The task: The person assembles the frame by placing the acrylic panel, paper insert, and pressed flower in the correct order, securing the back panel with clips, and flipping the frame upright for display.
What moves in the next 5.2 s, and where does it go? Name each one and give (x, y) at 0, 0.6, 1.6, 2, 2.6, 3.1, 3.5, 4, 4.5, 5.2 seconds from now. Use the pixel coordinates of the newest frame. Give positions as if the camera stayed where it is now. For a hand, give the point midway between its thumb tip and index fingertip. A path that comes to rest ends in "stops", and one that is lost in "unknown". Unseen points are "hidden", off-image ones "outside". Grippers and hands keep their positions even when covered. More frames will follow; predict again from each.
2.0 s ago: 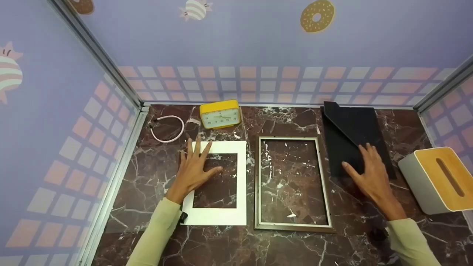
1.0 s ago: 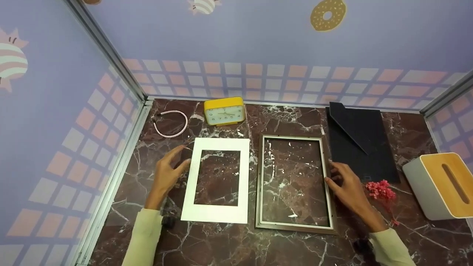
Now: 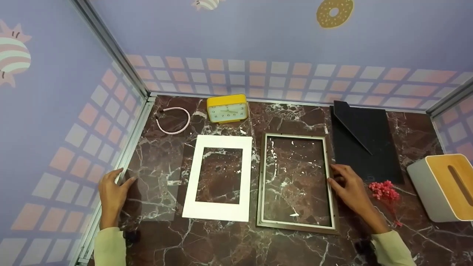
clear acrylic panel: (154, 181) (154, 180) (151, 179) (158, 173) (179, 168) (203, 165) (219, 164) (231, 162) (238, 161) (261, 161)
left hand: (127, 170) (124, 171) (119, 170) (122, 167) (144, 161) (171, 159) (187, 157) (199, 153) (208, 153) (230, 154)
right hand: (326, 169) (326, 169) (326, 169) (325, 169) (326, 169) (326, 169) (326, 169) (327, 169) (328, 167) (314, 169)

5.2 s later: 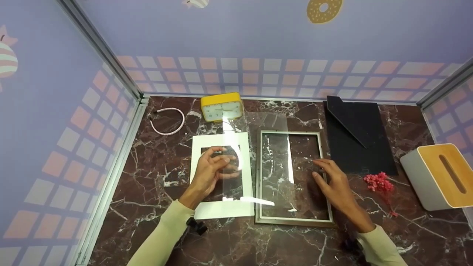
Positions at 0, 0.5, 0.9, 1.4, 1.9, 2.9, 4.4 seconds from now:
clear acrylic panel: (257, 158) (270, 162) (278, 162) (287, 167) (291, 171) (293, 174) (293, 175)
left hand: (226, 152) (238, 154) (245, 154) (252, 157) (256, 160) (259, 162) (260, 160)
right hand: (310, 164) (308, 166) (309, 165) (315, 168) (319, 169) (323, 172) (324, 171)

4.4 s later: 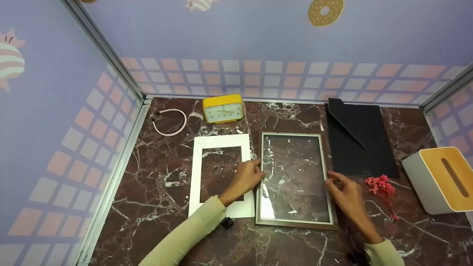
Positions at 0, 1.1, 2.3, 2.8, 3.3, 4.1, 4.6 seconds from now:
left hand: (261, 162) (253, 159) (202, 155) (195, 156) (195, 157) (194, 159) (189, 158)

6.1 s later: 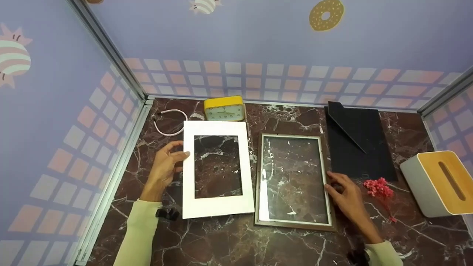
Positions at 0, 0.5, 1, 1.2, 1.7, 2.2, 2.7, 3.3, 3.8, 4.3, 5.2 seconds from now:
clear acrylic panel: (293, 179) (289, 175) (287, 173) stops
white paper mat insert: (217, 167) (234, 166) (247, 166) (254, 167) (271, 170) (281, 172) (287, 173) stops
brown picture frame: (293, 180) (289, 175) (287, 173) stops
left hand: (186, 146) (202, 144) (216, 144) (222, 144) (241, 146) (250, 147) (253, 148) stops
right hand: (323, 175) (320, 171) (317, 168) (320, 167) (312, 168) (313, 171) (317, 171) (317, 172) (317, 169) stops

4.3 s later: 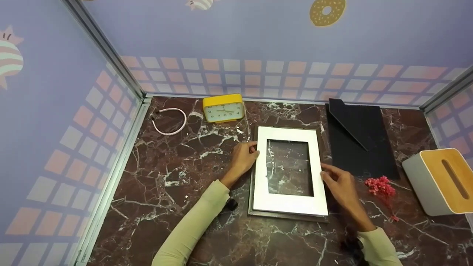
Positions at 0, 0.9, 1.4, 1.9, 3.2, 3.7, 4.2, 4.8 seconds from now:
right hand: (318, 165) (317, 165) (321, 165) (336, 160) (385, 176) (390, 187) (388, 194) (389, 197)

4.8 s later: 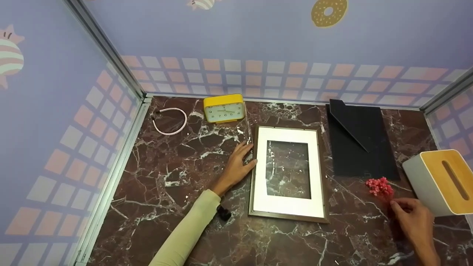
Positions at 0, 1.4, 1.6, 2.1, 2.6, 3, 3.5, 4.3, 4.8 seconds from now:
pink dried flower sprig: (381, 187) (394, 181) (401, 179) (399, 177) (388, 176) (373, 167) (351, 151) (318, 142) (296, 145)
right hand: (389, 198) (404, 193) (404, 193) (403, 193) (401, 191) (381, 179) (351, 166) (314, 158) (296, 160)

